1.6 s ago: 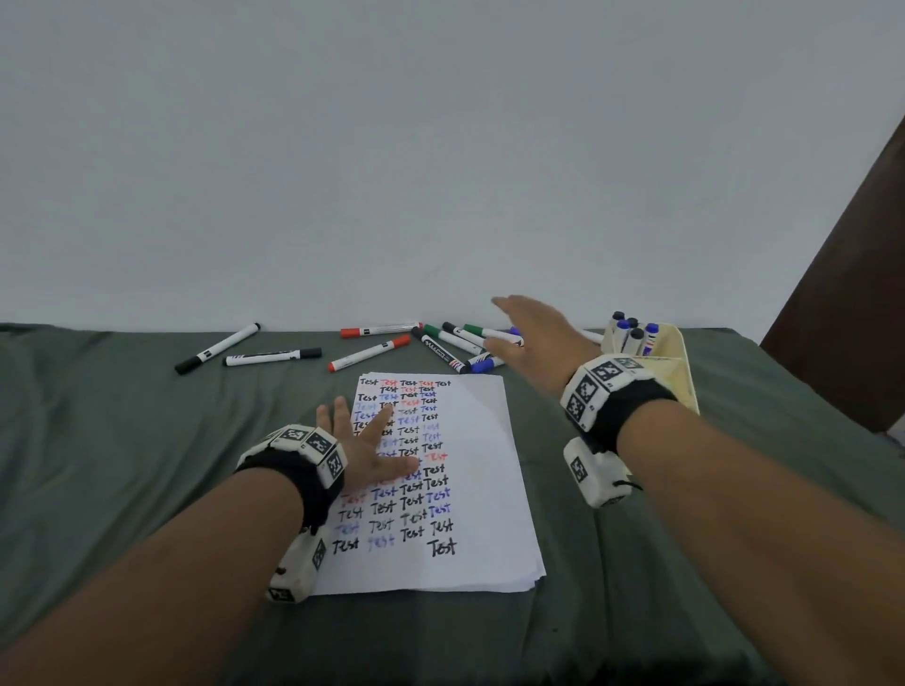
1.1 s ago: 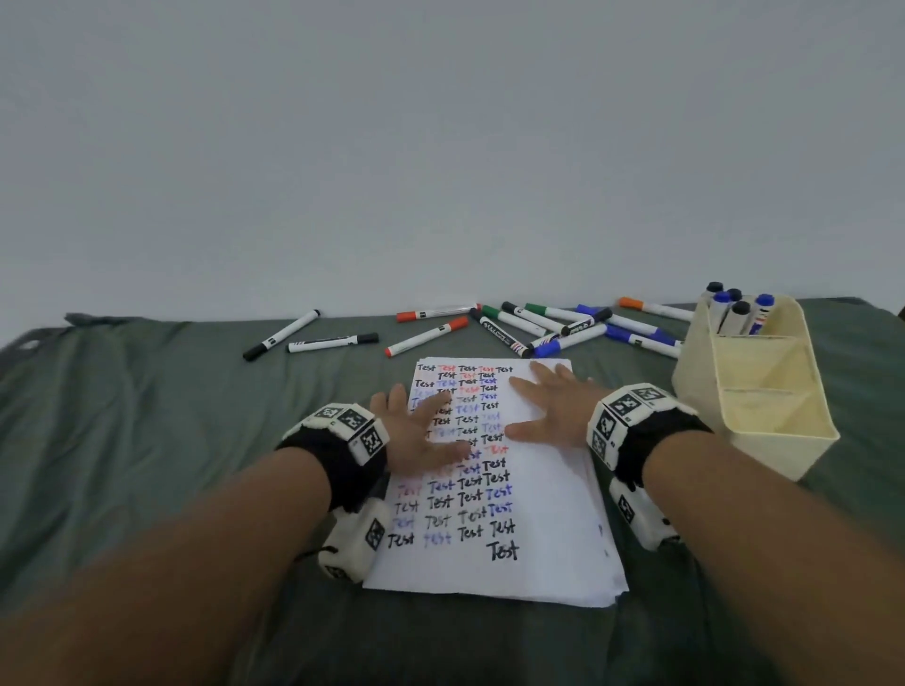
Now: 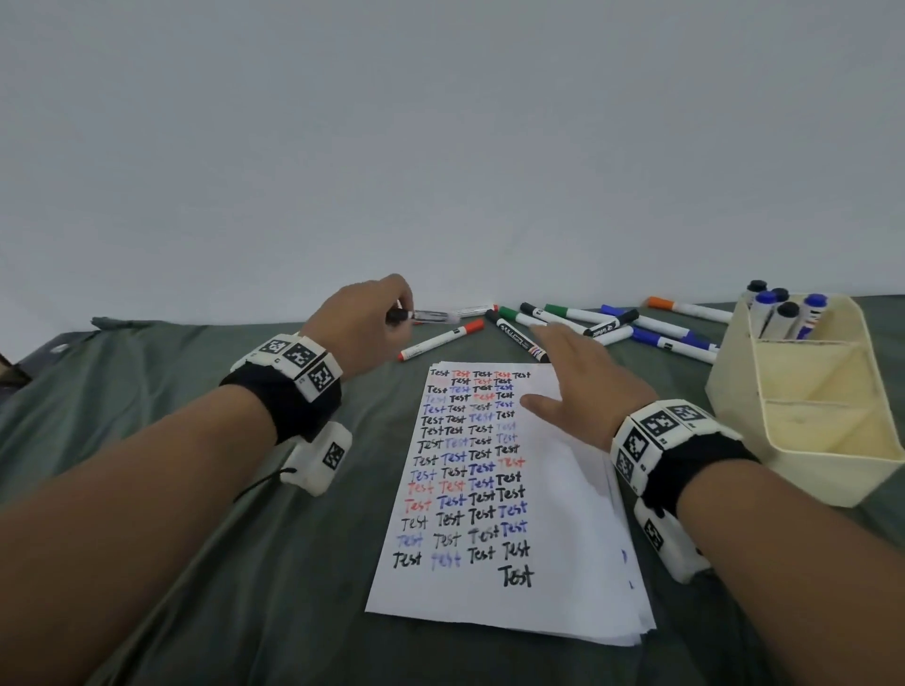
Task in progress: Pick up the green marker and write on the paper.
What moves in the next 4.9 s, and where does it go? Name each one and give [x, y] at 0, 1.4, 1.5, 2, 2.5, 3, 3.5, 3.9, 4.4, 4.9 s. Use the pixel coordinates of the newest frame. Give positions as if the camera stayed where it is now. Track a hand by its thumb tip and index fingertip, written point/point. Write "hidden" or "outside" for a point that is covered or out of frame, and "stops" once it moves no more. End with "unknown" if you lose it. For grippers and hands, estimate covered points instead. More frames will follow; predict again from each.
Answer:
white marker with black ends: [424, 315] [512, 369] [512, 368] [531, 337] [566, 305] [571, 341] stops
black marker cap: [396, 314] [377, 390] stops
left hand: [405, 323]/[404, 313] [373, 395]/[391, 385] [379, 396]/[396, 377] [490, 469]/[472, 390] stops
right hand: [520, 396]/[532, 324] [541, 378]/[548, 381] [542, 377]/[549, 380] [553, 370]/[523, 336] [567, 286]/[553, 303] [535, 357]/[544, 356] [533, 357]/[543, 356] [538, 358]/[548, 357] [541, 357]/[551, 357] [548, 359]/[556, 358]

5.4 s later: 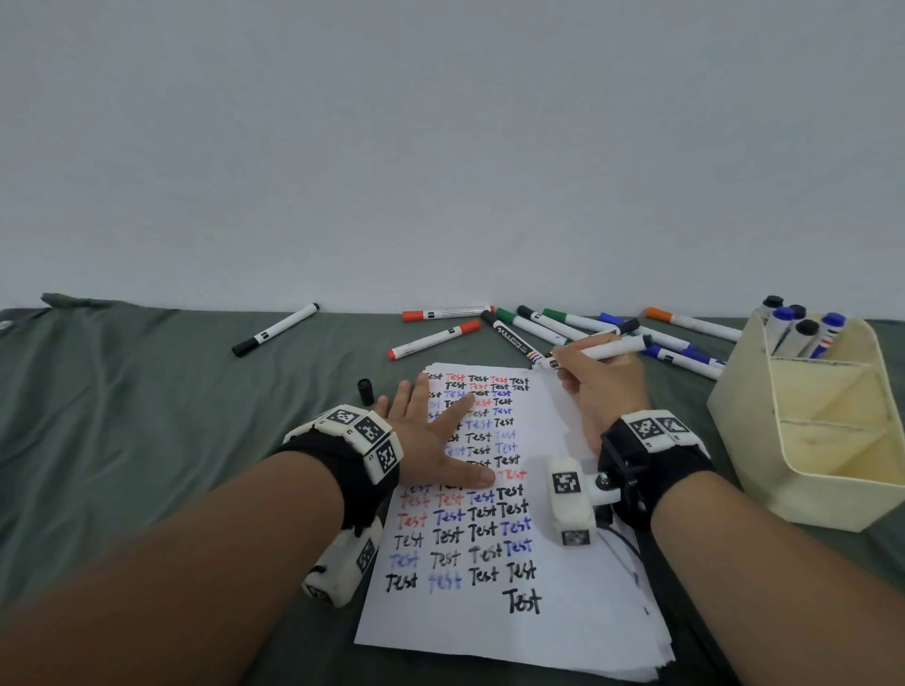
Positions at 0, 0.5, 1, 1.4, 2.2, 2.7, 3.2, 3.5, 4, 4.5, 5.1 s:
white marker with black ends: [598, 351] [569, 396] [551, 399] [549, 399] [537, 403] [554, 382] [851, 169] [849, 263] [851, 322] stops
black marker cap: [365, 390] [365, 390] [379, 390] [460, 387] [472, 400] [498, 375] [779, 244] hidden hidden hidden hidden
left hand: [493, 481]/[470, 396] [488, 465]/[467, 394] [373, 388]/[381, 386] [449, 384]/[458, 380] [458, 394]/[468, 394] [489, 451]/[441, 384] [494, 450]/[452, 385] [489, 451]/[454, 389] [491, 453]/[453, 387] [456, 407]/[438, 375] [266, 354]/[253, 349]
right hand: [555, 353]/[563, 356] [557, 386]/[543, 385] [539, 402]/[542, 389] [539, 402]/[543, 390] [523, 409]/[529, 395] [550, 387]/[564, 374] [847, 158]/outside [848, 244]/[844, 216] [560, 317]/[563, 274] [475, 428]/[494, 382] [473, 427]/[493, 378]

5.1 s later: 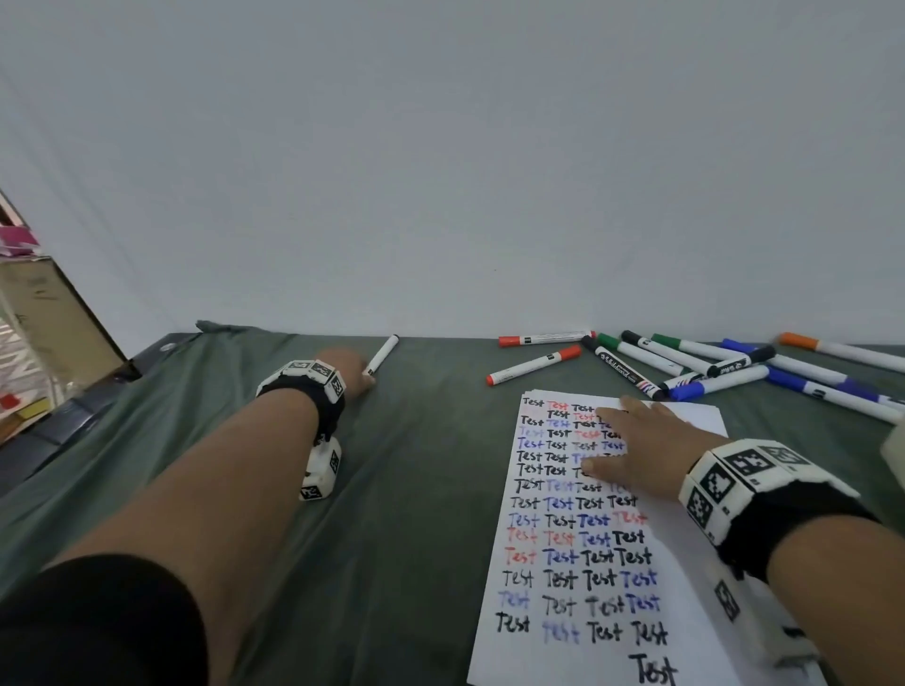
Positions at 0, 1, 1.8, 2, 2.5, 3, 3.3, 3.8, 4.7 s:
white marker with black ends: [376, 362] [565, 408] [586, 388] [603, 366] [633, 364] [715, 399] [712, 403] [710, 404] [723, 404]
left hand: [373, 376]/[360, 371] [543, 410]/[545, 401] [448, 412]/[452, 377] [540, 448]/[523, 384] [601, 517]/[561, 419] [608, 519]/[561, 418] stops
right hand: [579, 460]/[598, 408] [585, 424]/[591, 425] [601, 398]/[614, 404] [618, 396]/[587, 350] [616, 366]/[607, 342] [658, 403]/[672, 401] [659, 406]/[674, 403] [663, 404]/[676, 403] [673, 405]/[687, 404]

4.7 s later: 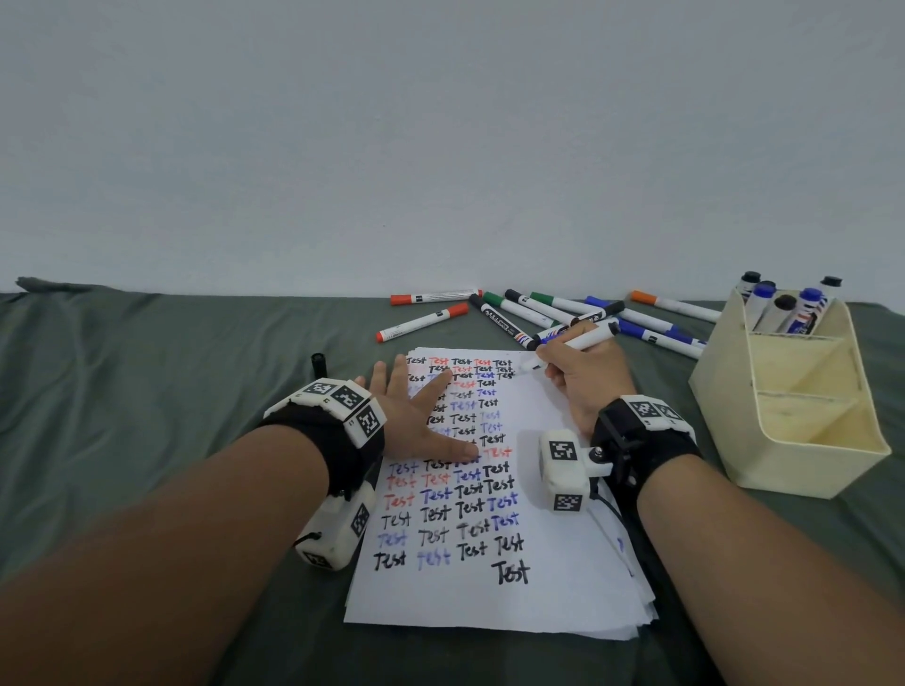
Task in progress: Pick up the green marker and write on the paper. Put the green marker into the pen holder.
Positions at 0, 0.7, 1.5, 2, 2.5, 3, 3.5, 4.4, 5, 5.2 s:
white marker with black ends: [574, 345] [590, 341] [535, 363] [524, 363] [535, 370] [551, 353] [837, 174] [783, 287] stops
black marker cap: [318, 365] [318, 365] [321, 364] [468, 356] [479, 373] [498, 377] [790, 245] hidden hidden hidden
left hand: [482, 454]/[448, 371] [479, 455]/[446, 372] [315, 364]/[325, 358] [454, 359]/[460, 350] [469, 371]/[465, 364] [484, 435]/[451, 370] [486, 435]/[451, 369] [493, 437]/[453, 371] [431, 328]/[418, 307] [413, 329]/[402, 326]
right hand: [541, 352]/[551, 350] [554, 337]/[563, 334] [546, 370]/[550, 356] [539, 371]/[544, 358] [544, 366]/[547, 358] [562, 334]/[559, 339] [838, 131]/[871, 70] [545, 402]/[572, 342] [532, 422]/[554, 372] [534, 407]/[555, 367]

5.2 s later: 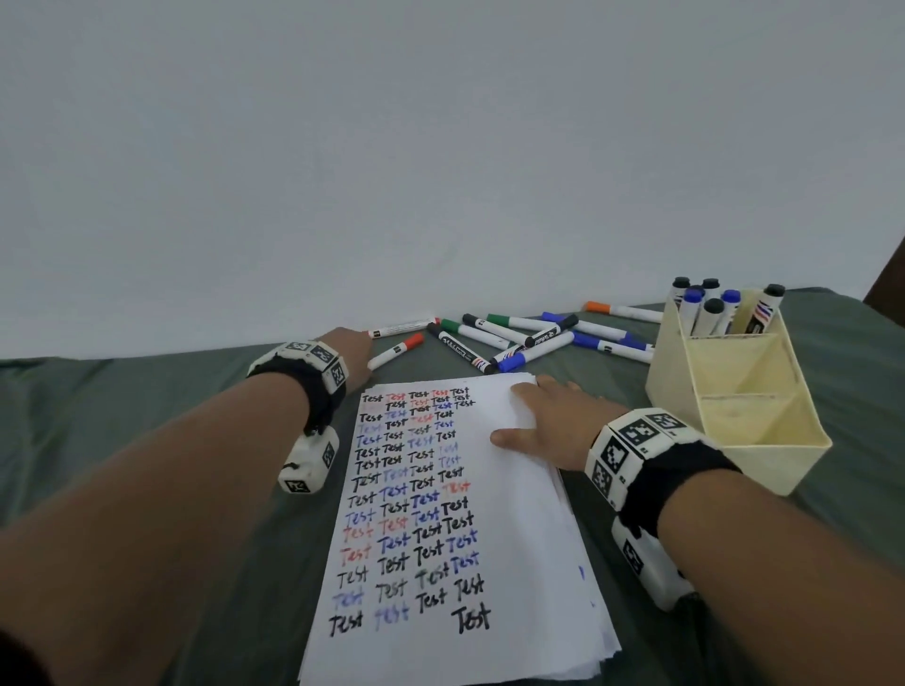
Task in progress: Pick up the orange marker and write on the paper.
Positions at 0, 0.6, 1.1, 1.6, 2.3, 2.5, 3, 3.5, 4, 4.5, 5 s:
white marker with red ends: [385, 356] [484, 401] [494, 387] [479, 380] [487, 378] [500, 371] [500, 338] [509, 368] [509, 372] stops
red marker cap: [413, 341] hidden hidden hidden hidden hidden [281, 418] stops
left hand: [371, 366]/[359, 364] [500, 427]/[476, 379] [473, 393]/[474, 391] [392, 402]/[375, 338] [313, 417]/[320, 380] [393, 456]/[380, 387] [418, 488]/[392, 408] stops
right hand: [492, 434]/[513, 388] [494, 400]/[484, 391] [488, 393]/[477, 377] [492, 383]/[484, 371] [499, 379]/[487, 362] [509, 371]/[484, 361] [493, 327]/[495, 343] [486, 379]/[490, 382] [478, 382]/[486, 381] [490, 379]/[495, 384] [493, 378]/[495, 380]

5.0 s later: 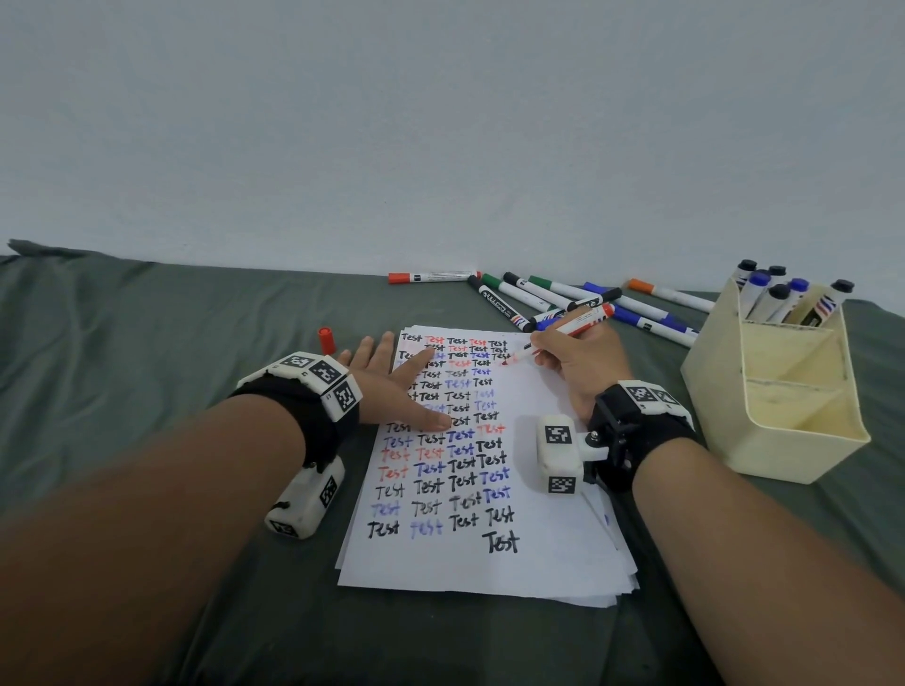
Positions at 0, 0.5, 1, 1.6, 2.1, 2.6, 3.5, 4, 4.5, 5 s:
white marker with red ends: [568, 328] [573, 328] [567, 327] [563, 328] [566, 329] [569, 329] [575, 330] [558, 325] [544, 323] [548, 326]
red marker cap: [327, 341] [327, 341] [327, 341] [327, 341] [327, 341] [327, 341] [327, 341] [399, 327] [478, 312] [496, 326]
left hand: [452, 427]/[428, 351] [455, 426]/[428, 350] [452, 427]/[428, 351] [450, 427]/[428, 351] [451, 427]/[427, 351] [451, 427]/[427, 352] [450, 424]/[430, 352] [326, 342]/[336, 332] [476, 308]/[475, 313] [489, 319]/[487, 328]
right hand: [534, 336]/[537, 337] [538, 337]/[539, 336] [534, 333]/[538, 341] [527, 336]/[532, 344] [531, 334]/[534, 338] [539, 335]/[540, 343] [547, 334]/[550, 336] [541, 324]/[544, 321] [539, 323]/[546, 315] [541, 319]/[544, 323]

